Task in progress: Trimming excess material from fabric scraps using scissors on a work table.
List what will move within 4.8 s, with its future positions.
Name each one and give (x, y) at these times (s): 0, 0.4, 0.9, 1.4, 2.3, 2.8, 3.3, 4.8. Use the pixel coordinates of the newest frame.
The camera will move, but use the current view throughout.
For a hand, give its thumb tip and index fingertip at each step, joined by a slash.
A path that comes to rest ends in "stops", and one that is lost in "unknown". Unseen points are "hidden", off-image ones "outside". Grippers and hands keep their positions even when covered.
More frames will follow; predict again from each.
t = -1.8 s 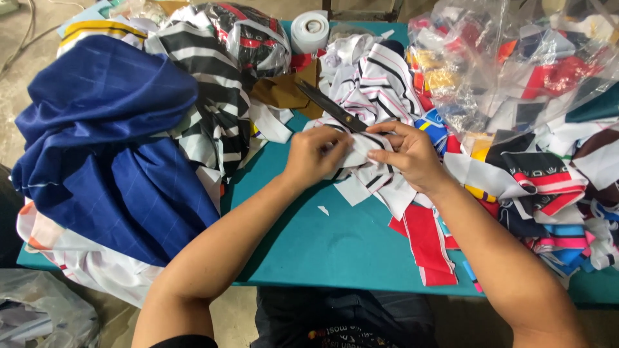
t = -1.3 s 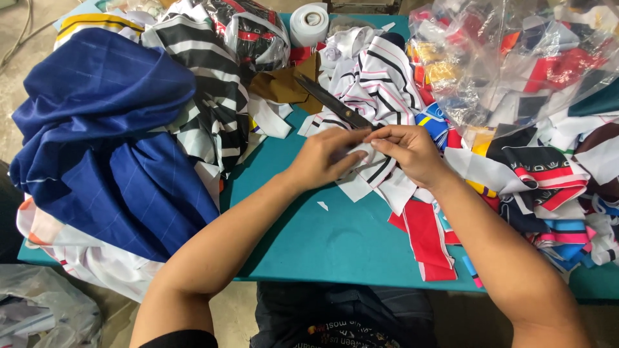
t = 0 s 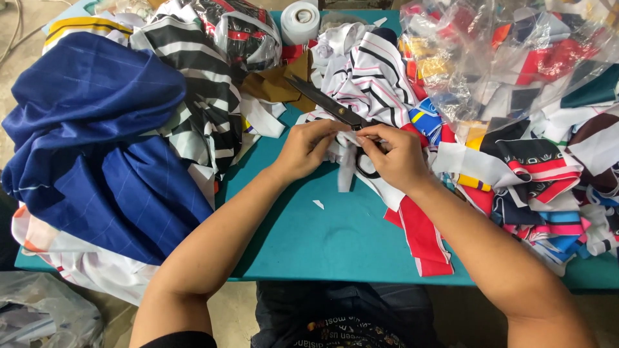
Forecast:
white fabric strip with black stripe and pink edging: (346, 153) (355, 147) (360, 143) (366, 150) (356, 150) (355, 155) (356, 150) (350, 153)
left hand: (332, 131)/(348, 130) (338, 146)/(348, 145) (369, 188)/(364, 172) (363, 160)/(357, 162) (352, 136)/(334, 165) (356, 158)/(358, 164) (351, 142)/(352, 142) (347, 135)/(344, 146)
right hand: (361, 137)/(357, 134) (387, 119)/(386, 110) (379, 129)/(377, 116) (372, 129)/(372, 116) (369, 132)/(367, 133) (371, 131)/(368, 133) (372, 127)/(371, 126) (365, 132)/(363, 129)

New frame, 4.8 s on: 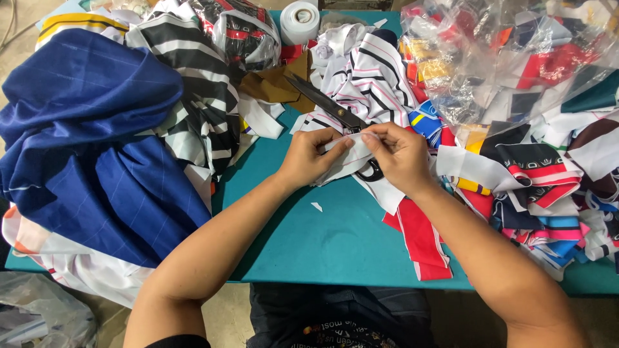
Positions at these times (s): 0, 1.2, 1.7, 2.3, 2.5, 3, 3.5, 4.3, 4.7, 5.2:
white fabric strip with black stripe and pink edging: (349, 157) (356, 178) (364, 174) (366, 169) (364, 164) (366, 167) (376, 171) (371, 186) (393, 193) (392, 176)
left hand: (347, 138)/(344, 149) (337, 171)/(345, 168) (323, 177)/(332, 176) (305, 168)/(298, 171) (307, 157)/(278, 158) (300, 167)/(311, 155) (308, 157)/(318, 151) (297, 186)/(299, 177) (404, 213)/(416, 169) (365, 179)/(369, 182)
right hand: (365, 135)/(363, 132) (394, 159)/(392, 166) (410, 150)/(403, 136) (440, 161)/(438, 158) (438, 164)/(436, 155) (440, 163)/(436, 156) (444, 162)/(437, 154) (438, 168)/(432, 161) (437, 185)/(429, 181) (453, 161)/(450, 152)

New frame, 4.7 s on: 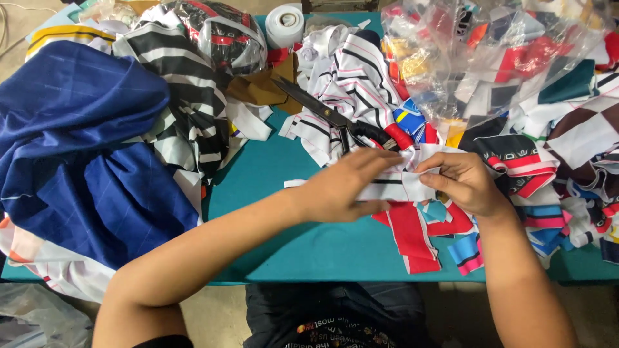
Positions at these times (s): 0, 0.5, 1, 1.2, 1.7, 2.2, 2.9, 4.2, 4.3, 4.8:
white fabric strip with black stripe and pink edging: (381, 189) (381, 172) (366, 181) (358, 182) (347, 181) (322, 187) (346, 173) (312, 190) (314, 190) (335, 194)
left hand: (391, 207)/(401, 164) (353, 175)/(357, 179) (300, 190)/(301, 195) (299, 190)/(302, 194) (284, 186)/(297, 179) (288, 186)/(301, 185) (276, 165)/(280, 174) (296, 180)/(291, 186) (300, 185)/(295, 188) (321, 194)/(314, 193)
right hand: (425, 179)/(417, 176) (439, 156)/(436, 147) (430, 160)/(428, 158) (411, 163)/(409, 160) (395, 154)/(394, 147) (340, 171)/(340, 160) (414, 160)/(412, 156) (347, 182)/(335, 160) (347, 181)/(329, 170) (336, 197)/(328, 186)

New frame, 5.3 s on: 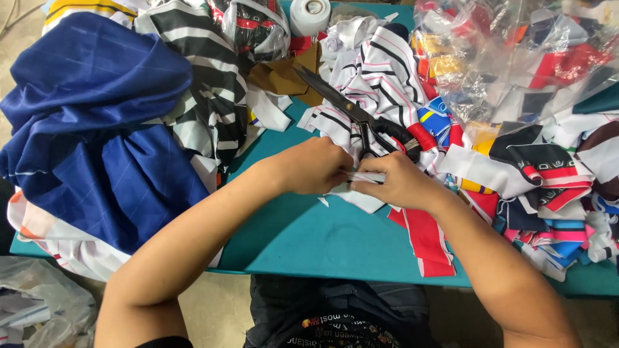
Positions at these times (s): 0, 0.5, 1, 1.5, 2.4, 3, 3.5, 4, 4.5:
white fabric strip with black stripe and pink edging: (362, 186) (353, 172) (348, 171) (346, 172) (349, 159) (359, 152) (367, 165) (347, 180) (346, 179)
left hand: (342, 178)/(346, 176) (338, 165)/(341, 164) (347, 169)/(354, 160) (337, 164)/(341, 162) (325, 142)/(332, 139) (328, 155)/(335, 154) (349, 183)/(366, 171) (350, 157)/(352, 176) (347, 175)/(361, 170)
right hand: (355, 185)/(359, 185) (351, 172)/(353, 172) (356, 171)/(360, 171) (357, 171)/(360, 171) (358, 173)/(352, 160) (389, 140)/(388, 139) (386, 140)/(388, 136) (349, 174)/(348, 174) (354, 175)/(349, 160)

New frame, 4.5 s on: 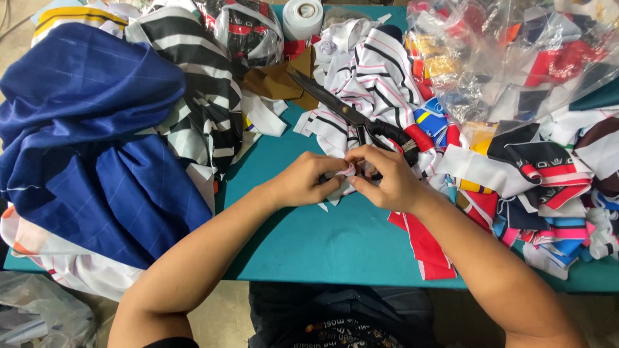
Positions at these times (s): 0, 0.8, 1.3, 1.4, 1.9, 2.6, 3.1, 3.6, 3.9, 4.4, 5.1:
left hand: (343, 176)/(358, 171) (337, 184)/(351, 169) (337, 181)/(339, 168) (338, 181)/(338, 166) (339, 176)/(340, 166) (339, 177)/(339, 174) (338, 179)/(338, 173) (343, 178)/(342, 172) (339, 170)/(343, 173) (332, 165)/(340, 162) (330, 155)/(336, 153)
right hand: (351, 176)/(344, 161) (351, 178)/(357, 177) (351, 175)/(346, 163) (351, 172)/(343, 166) (352, 180)/(359, 181) (349, 180)/(358, 182) (351, 180)/(351, 178) (355, 177)/(364, 178) (356, 175)/(363, 180) (364, 171)/(374, 180) (374, 173)/(364, 177)

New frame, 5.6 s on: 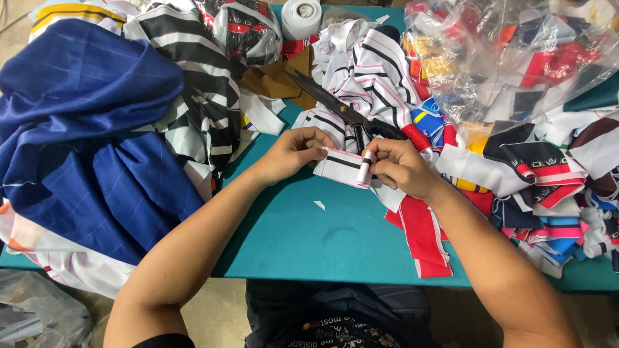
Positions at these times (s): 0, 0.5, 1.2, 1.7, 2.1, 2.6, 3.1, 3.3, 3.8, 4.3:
white fabric strip with black stripe and pink edging: (345, 167) (348, 170) (343, 175) (348, 171) (357, 175) (355, 176) (352, 172) (353, 174) (354, 176) (353, 169)
left hand: (327, 152)/(335, 149) (327, 152)/(339, 154) (339, 161)/(340, 156) (329, 157)/(339, 154) (346, 170)/(342, 162) (348, 170)/(351, 169) (343, 155)/(349, 169) (342, 161)/(348, 169) (348, 168)/(348, 176) (331, 159)/(336, 165)
right hand: (374, 169)/(363, 168) (376, 166)/(365, 165) (348, 173)/(344, 167) (363, 167)/(354, 166) (366, 166)/(354, 165) (358, 164)/(351, 163) (361, 159)/(354, 158) (359, 159)/(354, 158) (354, 167)/(353, 163) (367, 172)/(356, 152)

